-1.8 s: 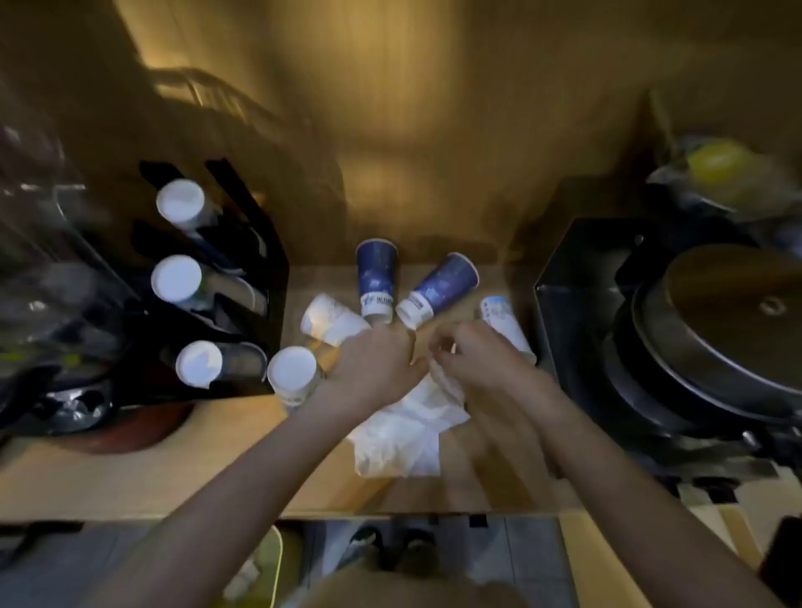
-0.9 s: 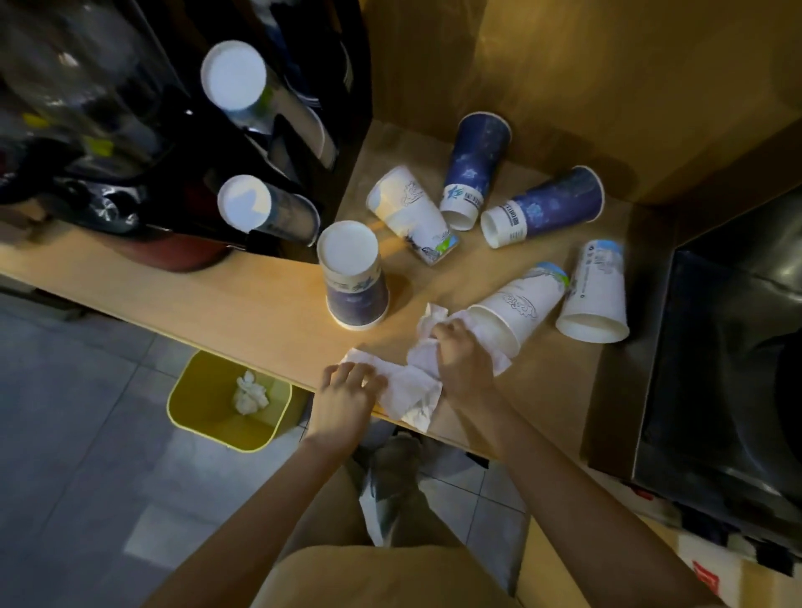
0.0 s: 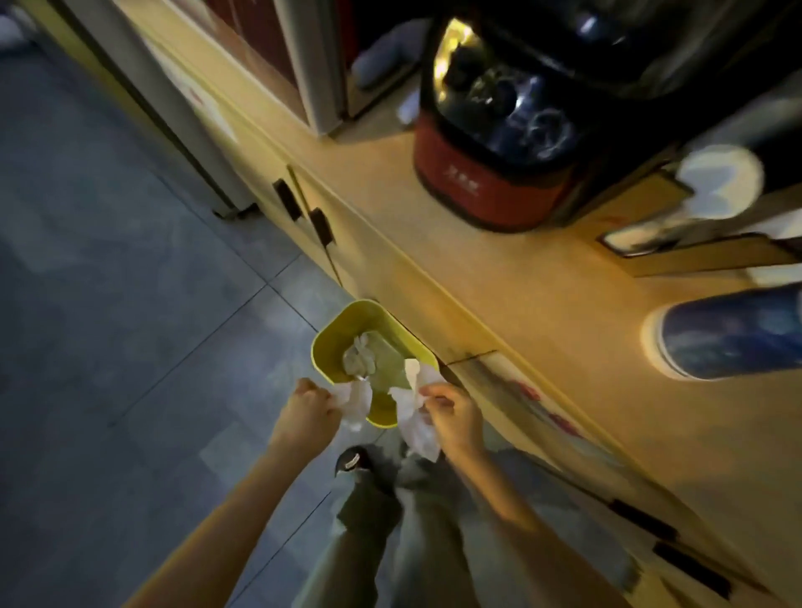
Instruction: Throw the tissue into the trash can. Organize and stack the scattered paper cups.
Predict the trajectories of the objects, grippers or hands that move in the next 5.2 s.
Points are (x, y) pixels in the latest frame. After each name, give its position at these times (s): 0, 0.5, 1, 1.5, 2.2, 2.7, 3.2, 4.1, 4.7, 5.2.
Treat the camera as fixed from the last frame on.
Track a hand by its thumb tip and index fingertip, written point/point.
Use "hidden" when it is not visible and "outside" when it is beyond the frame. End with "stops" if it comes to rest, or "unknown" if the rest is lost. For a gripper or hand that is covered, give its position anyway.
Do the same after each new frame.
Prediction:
white tissue: (352, 401) (376, 369) (375, 364) (374, 376) hidden hidden hidden hidden hidden hidden
crumpled white tissue: (417, 409) (394, 368) (387, 370) (383, 384) hidden hidden hidden hidden hidden hidden
left hand: (329, 401)/(336, 413) (379, 387)/(378, 374) (380, 380)/(376, 381) (372, 314)/(364, 329) outside outside outside outside outside outside
right hand: (426, 403)/(414, 400) (397, 376)/(391, 376) (401, 368)/(399, 365) (404, 306)/(407, 311) outside outside outside outside outside outside

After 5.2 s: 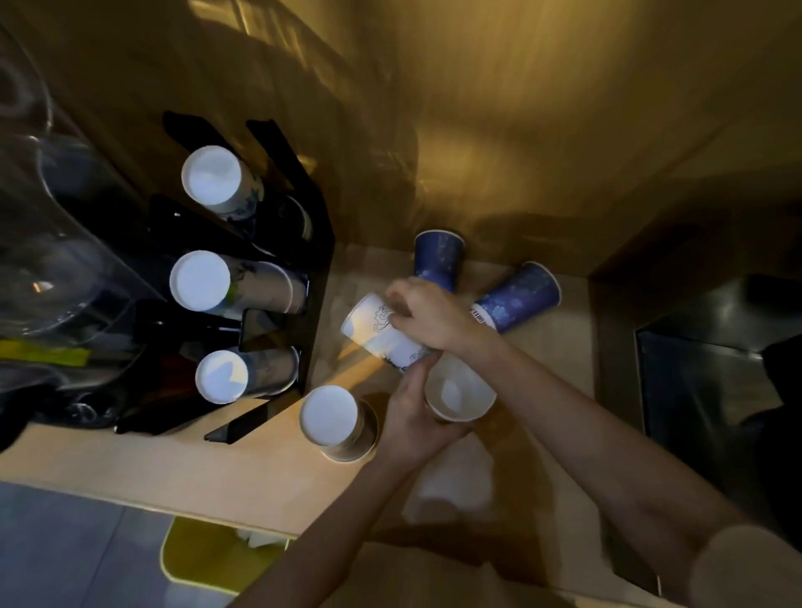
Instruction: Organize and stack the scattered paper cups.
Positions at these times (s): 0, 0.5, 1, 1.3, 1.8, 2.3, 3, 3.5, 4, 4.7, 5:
white paper cup with blue-green base: (457, 390) (451, 396) (456, 393) (453, 405) (498, 393) (603, 411) stops
white printed paper cup: (382, 331) (378, 331) (492, 305) (457, 367) (506, 376) (614, 403) stops
blue paper cup: (437, 259) (437, 259) (437, 259) (437, 259) (437, 259) (437, 259) (437, 276) (430, 285) (450, 284) (462, 366) (468, 396)
blue paper cup: (516, 298) (516, 298) (516, 298) (516, 298) (516, 298) (516, 298) (507, 303) (503, 309) (540, 283) (527, 327) (497, 365)
left hand: (480, 420)/(441, 349) (477, 421)/(441, 353) (474, 428)/(442, 353) (484, 425)/(447, 343) (533, 426)/(493, 341) (624, 454)/(608, 362) (473, 283)/(459, 287) (461, 272)/(430, 269) (474, 298)/(430, 267) (489, 413)/(452, 345) (492, 425)/(456, 359)
right hand: (389, 314)/(390, 295) (360, 333)/(370, 286) (494, 320)/(559, 253) (446, 413)/(495, 340) (523, 402)/(541, 365) (640, 428)/(656, 390) (557, 294)/(558, 288) (504, 287)/(528, 317) (520, 272)/(569, 268) (494, 373)/(606, 301) (478, 411)/(549, 343)

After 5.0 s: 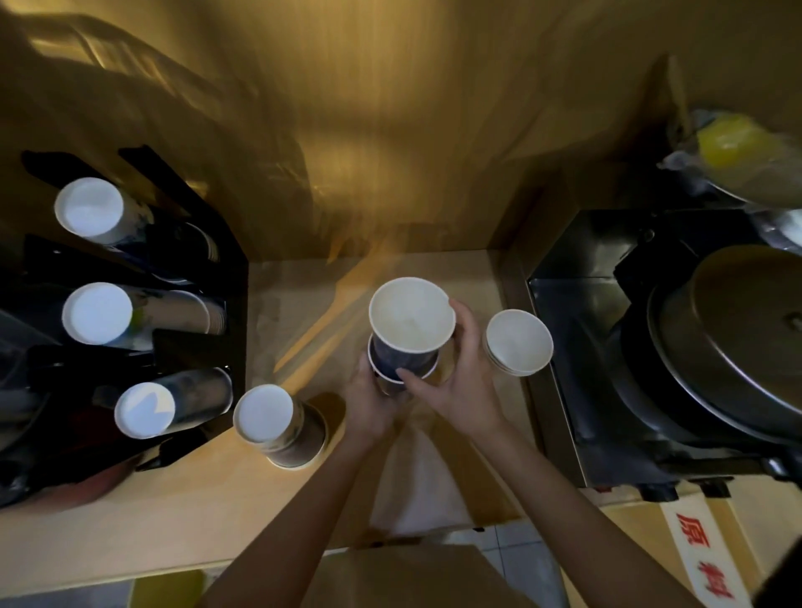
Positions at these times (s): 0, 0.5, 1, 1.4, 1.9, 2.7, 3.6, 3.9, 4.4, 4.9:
blue paper cup: (410, 328) (404, 346) stops
stack of blue paper cups: (279, 426) (279, 426) (279, 428) (278, 429) (299, 398) (328, 218) (446, 380) (457, 432) (462, 456) (477, 432)
white printed paper cup: hidden hidden hidden hidden hidden (277, 161) (535, 221) (591, 289) (520, 333) (541, 331)
white paper cup: hidden hidden hidden hidden hidden hidden hidden hidden (510, 378) (534, 360)
left hand: (422, 386)/(381, 339) (424, 389)/(382, 346) (285, 387)/(300, 358) (231, 505)/(221, 441) (283, 455)/(276, 424) (359, 244)/(257, 150) (496, 341)/(469, 284) (494, 395)/(481, 349) (500, 436)/(493, 385) (546, 427)/(508, 355)
right hand: (402, 372)/(443, 295) (416, 371)/(434, 333) (371, 341)/(369, 318) (251, 455)/(232, 379) (260, 412)/(256, 346) (385, 237)/(343, 250) (581, 168)/(570, 171) (571, 285)/(646, 245) (493, 349)/(540, 315) (501, 353)/(513, 326)

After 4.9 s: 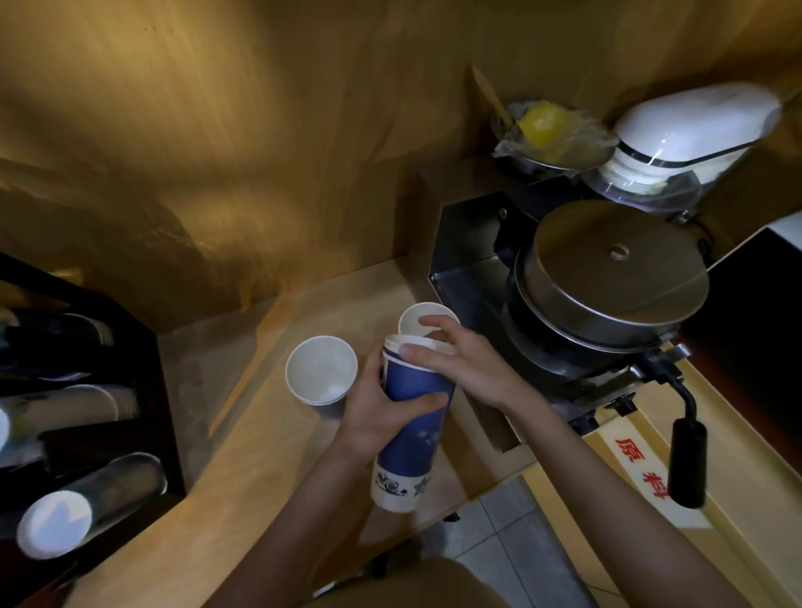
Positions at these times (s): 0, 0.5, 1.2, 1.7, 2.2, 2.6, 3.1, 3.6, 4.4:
blue paper cup: (323, 379) (323, 379) (323, 379) (323, 379) (323, 379) (323, 379) (323, 379) (326, 383) (229, 324)
stack of blue paper cups: (411, 426) (407, 415) (404, 448) (397, 438) (381, 435) (350, 364) (326, 322) (331, 365) (281, 345)
white paper cup: (417, 345) (415, 333) (434, 308) (433, 326) stops
left hand: (451, 400)/(412, 348) (439, 386)/(409, 332) (419, 403)/(399, 374) (407, 397)/(386, 363) (376, 401)/(370, 366) (366, 370)/(317, 300) (344, 365)/(263, 272) (345, 407)/(298, 348) (251, 397)/(232, 332)
right hand: (395, 347)/(410, 321) (399, 330)/(423, 302) (409, 325)/(453, 268) (408, 306)/(434, 272) (362, 292)/(363, 285) (313, 320)/(335, 251) (285, 353)/(314, 253) (308, 390)/(323, 327) (243, 306)/(222, 368)

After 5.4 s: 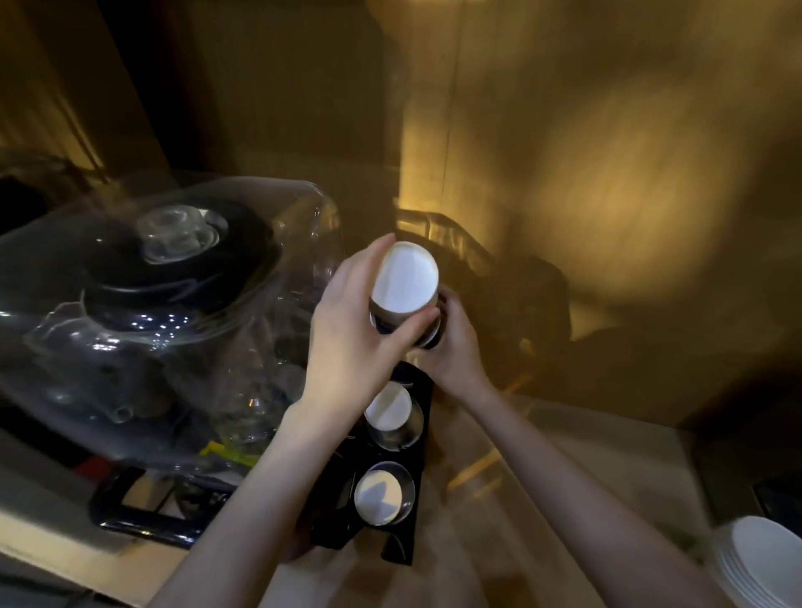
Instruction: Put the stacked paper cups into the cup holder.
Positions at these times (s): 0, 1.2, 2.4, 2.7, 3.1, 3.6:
white paper cup with blue-green base: (749, 570) (749, 570) (755, 512) (652, 450) (547, 392) (423, 419)
blue paper cup: (405, 295) (394, 333) (394, 333) (394, 333) (394, 333) hidden
stack of blue paper cups: (406, 320) (393, 346) (393, 346) (393, 346) (393, 346) hidden
white paper cup: (768, 560) (768, 560) (752, 509) (653, 500) (570, 497) hidden
left hand: (436, 303)/(394, 231) (531, 346)/(507, 336) (698, 511)/(707, 476) (645, 443)/(651, 460) (594, 477)/(528, 411) (453, 536)/(385, 423)
right hand: (387, 342)/(423, 287) (558, 382)/(552, 375) outside/(797, 496) (718, 512)/(685, 448) (599, 508)/(592, 424) (402, 562)/(427, 432)

